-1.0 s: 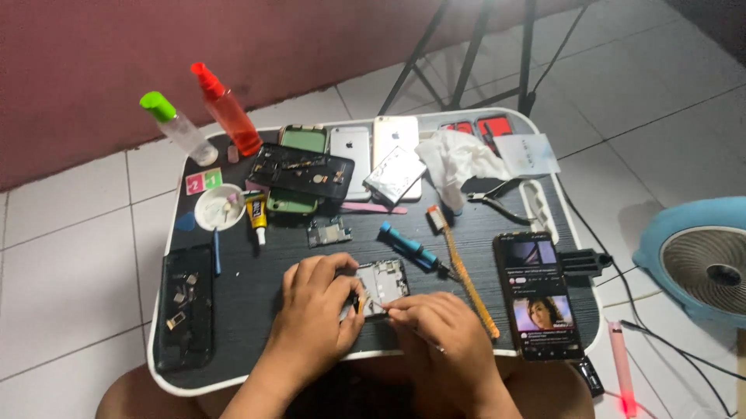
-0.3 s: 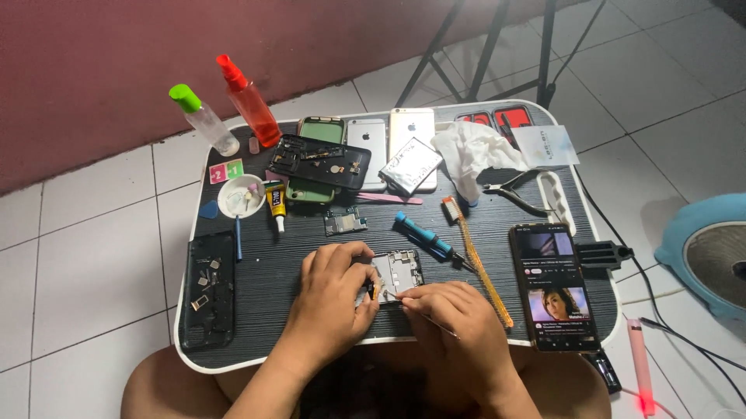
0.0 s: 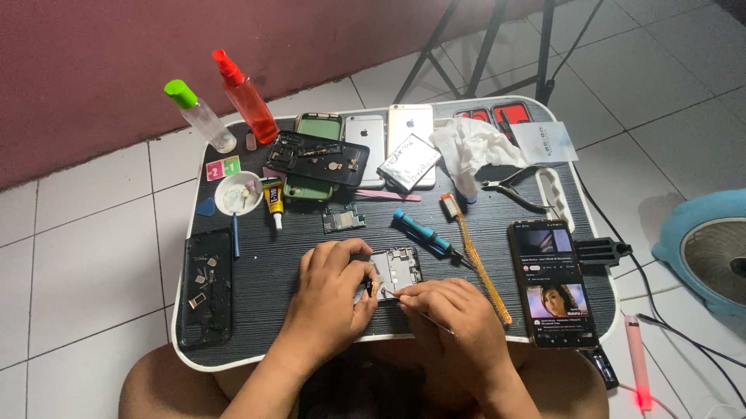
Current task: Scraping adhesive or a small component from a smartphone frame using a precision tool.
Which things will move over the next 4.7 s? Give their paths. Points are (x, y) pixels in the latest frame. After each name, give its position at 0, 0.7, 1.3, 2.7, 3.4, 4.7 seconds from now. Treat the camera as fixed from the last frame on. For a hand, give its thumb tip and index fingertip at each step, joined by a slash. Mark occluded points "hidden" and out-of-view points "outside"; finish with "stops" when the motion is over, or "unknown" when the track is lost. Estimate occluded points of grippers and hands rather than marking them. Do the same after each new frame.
thin metal precision tool: (423, 314) (422, 311) (433, 302) (416, 317) (416, 315) (403, 315)
left hand: (369, 298)/(372, 283) (376, 288)/(370, 252) (404, 356)/(388, 322) (359, 293)/(355, 275) (366, 298)/(354, 275) (365, 300)/(352, 274)
right hand: (405, 302)/(410, 309) (406, 303)/(411, 308) (417, 299)/(413, 291) (400, 303)/(409, 313) (398, 302)/(408, 313) (396, 306)/(380, 298)

